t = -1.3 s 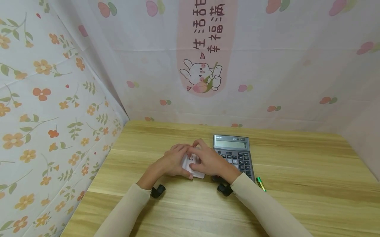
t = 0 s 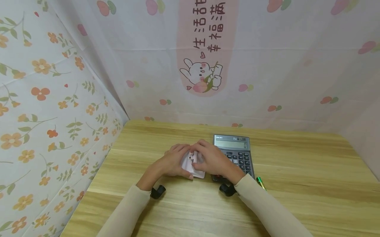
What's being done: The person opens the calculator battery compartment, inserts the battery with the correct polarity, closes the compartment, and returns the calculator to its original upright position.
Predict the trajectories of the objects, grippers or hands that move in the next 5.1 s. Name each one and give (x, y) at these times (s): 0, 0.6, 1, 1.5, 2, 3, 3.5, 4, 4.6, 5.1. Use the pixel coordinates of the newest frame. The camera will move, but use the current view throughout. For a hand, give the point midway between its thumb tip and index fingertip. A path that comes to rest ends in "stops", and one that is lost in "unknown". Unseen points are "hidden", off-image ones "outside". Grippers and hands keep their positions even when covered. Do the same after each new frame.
small white battery cover: (196, 157) (201, 159) (206, 161) (212, 162) (223, 162) (245, 164) (257, 165) (263, 167) stops
right hand: (193, 159) (200, 162) (204, 163) (212, 163) (221, 164) (245, 165) (256, 165) (262, 169) stops

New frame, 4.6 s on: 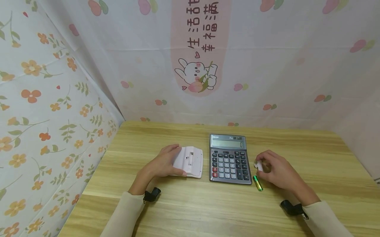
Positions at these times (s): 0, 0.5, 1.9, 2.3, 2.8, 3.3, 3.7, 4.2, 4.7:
green and gold battery: (258, 183) (258, 183) (258, 183) (258, 183) (257, 182) (259, 183) (260, 180) (260, 174) (255, 170)
right hand: (259, 168) (259, 168) (262, 180) (258, 185) (255, 186) (258, 186) (262, 183) (261, 175) (258, 169)

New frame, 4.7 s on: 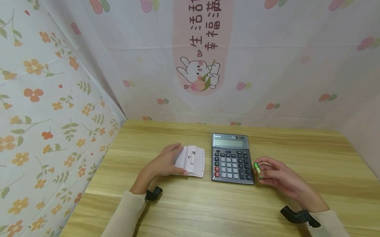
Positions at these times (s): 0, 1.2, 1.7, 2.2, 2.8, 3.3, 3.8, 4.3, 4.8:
green and gold battery: (258, 170) (250, 164) (245, 163) (239, 162) (230, 161) (225, 160) (219, 158) (212, 157) (205, 154)
right hand: (260, 169) (253, 163) (248, 161) (241, 159) (232, 159) (227, 158) (221, 157) (214, 156) (207, 153)

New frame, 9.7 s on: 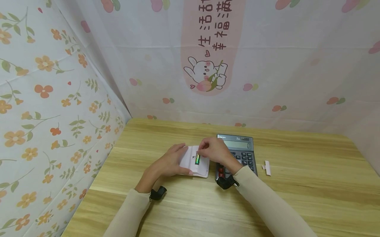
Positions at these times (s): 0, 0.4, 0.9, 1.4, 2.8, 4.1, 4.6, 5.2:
right hand: (200, 153) (201, 153) (201, 152) (201, 153) (200, 155) (249, 152) (265, 159) (267, 166)

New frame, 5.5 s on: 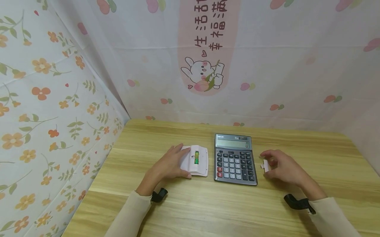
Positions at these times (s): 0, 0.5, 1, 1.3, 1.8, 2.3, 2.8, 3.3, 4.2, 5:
small white battery cover: (266, 166) (266, 165) (265, 163) (264, 162) (260, 159) (252, 156) (242, 154) (232, 153) (214, 154) (199, 156)
right hand: (264, 167) (264, 167) (264, 165) (263, 163) (259, 161) (251, 158) (241, 156) (232, 155) (214, 156) (199, 158)

